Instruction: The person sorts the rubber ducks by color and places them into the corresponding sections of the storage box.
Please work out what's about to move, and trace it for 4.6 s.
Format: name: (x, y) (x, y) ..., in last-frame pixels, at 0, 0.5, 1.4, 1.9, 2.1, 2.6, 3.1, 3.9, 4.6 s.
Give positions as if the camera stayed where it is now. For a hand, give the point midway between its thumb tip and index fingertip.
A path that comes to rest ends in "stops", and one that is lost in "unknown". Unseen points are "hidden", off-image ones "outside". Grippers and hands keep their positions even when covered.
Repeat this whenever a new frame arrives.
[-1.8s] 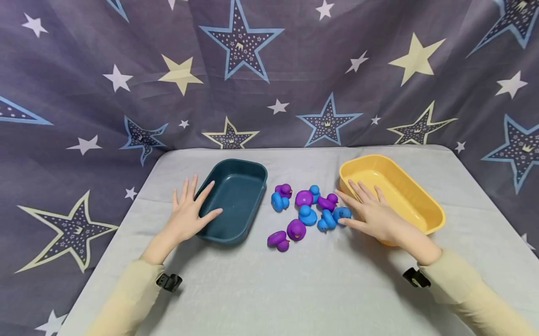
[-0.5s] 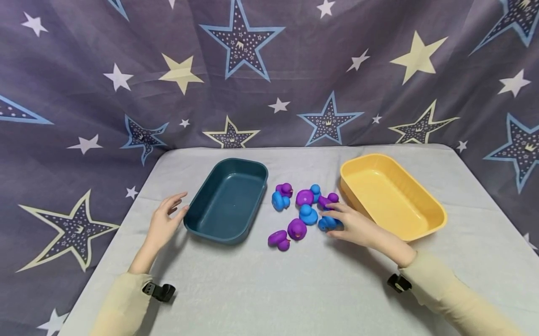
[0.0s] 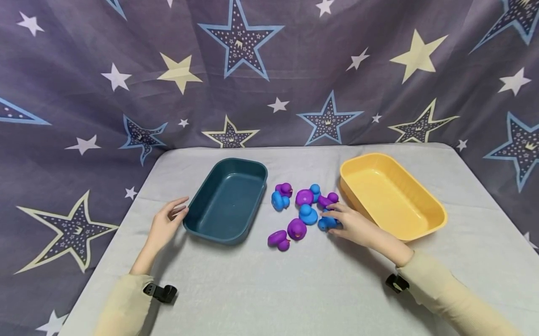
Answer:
blue rubber duck: (328, 222) (327, 223) (327, 223) (326, 223) (325, 222) (322, 219) (311, 214) (283, 204) (258, 199)
right hand: (320, 222) (321, 222) (323, 222) (322, 222) (321, 221) (318, 220) (306, 215) (280, 205) (256, 198)

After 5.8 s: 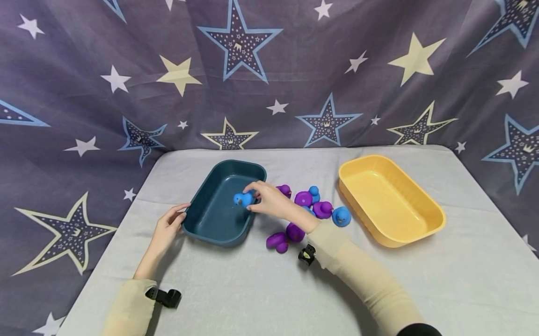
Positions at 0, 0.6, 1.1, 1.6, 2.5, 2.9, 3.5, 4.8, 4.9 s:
blue rubber duck: (244, 199) (234, 204) stops
right hand: (241, 199) (240, 197) (247, 200) (261, 200) (301, 198) (313, 204) (323, 212) (330, 218) (331, 218)

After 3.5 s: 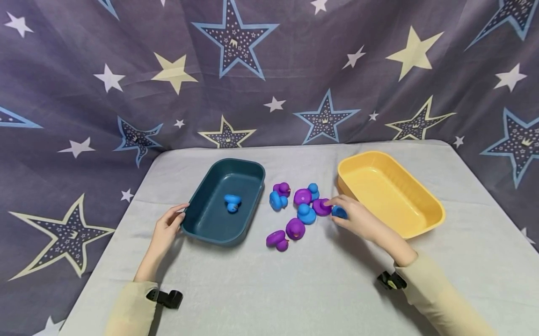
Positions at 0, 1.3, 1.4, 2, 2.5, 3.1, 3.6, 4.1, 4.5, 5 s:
blue rubber duck: (339, 213) (340, 215) (340, 215) (340, 216) (340, 216) (339, 215) (337, 213) (331, 210) (322, 207) (314, 202)
right hand: (322, 210) (330, 215) (330, 215) (332, 215) (332, 217) (331, 219) (329, 218) (322, 214) (315, 210) (306, 205)

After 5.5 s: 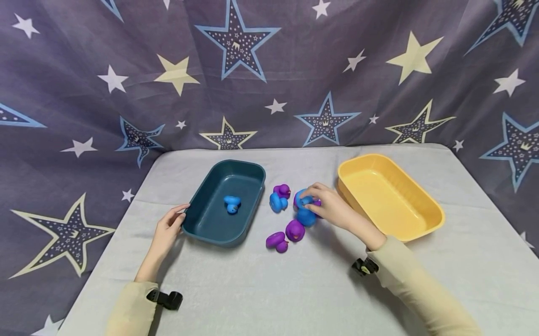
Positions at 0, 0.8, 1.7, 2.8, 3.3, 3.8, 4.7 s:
blue rubber duck: (304, 199) (280, 193) (255, 188) (250, 186) (251, 186) (233, 184) (233, 184)
right hand: (297, 202) (272, 195) (249, 186) (245, 183) (246, 184) (250, 181) (265, 185)

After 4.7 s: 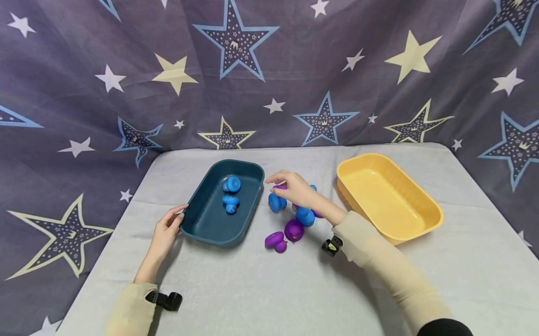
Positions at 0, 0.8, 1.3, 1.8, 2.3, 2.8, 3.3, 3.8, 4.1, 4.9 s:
right hand: (264, 185) (283, 198) (289, 203) (293, 208) stops

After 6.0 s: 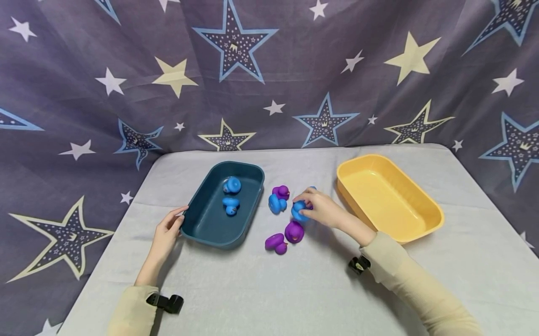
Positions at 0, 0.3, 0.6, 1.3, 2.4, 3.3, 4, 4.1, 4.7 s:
blue rubber duck: (300, 212) (296, 210) (290, 208) (274, 207) (248, 212) (234, 218) (230, 219) stops
right hand: (290, 206) (286, 204) (280, 203) (265, 203) (239, 208) (224, 214) stops

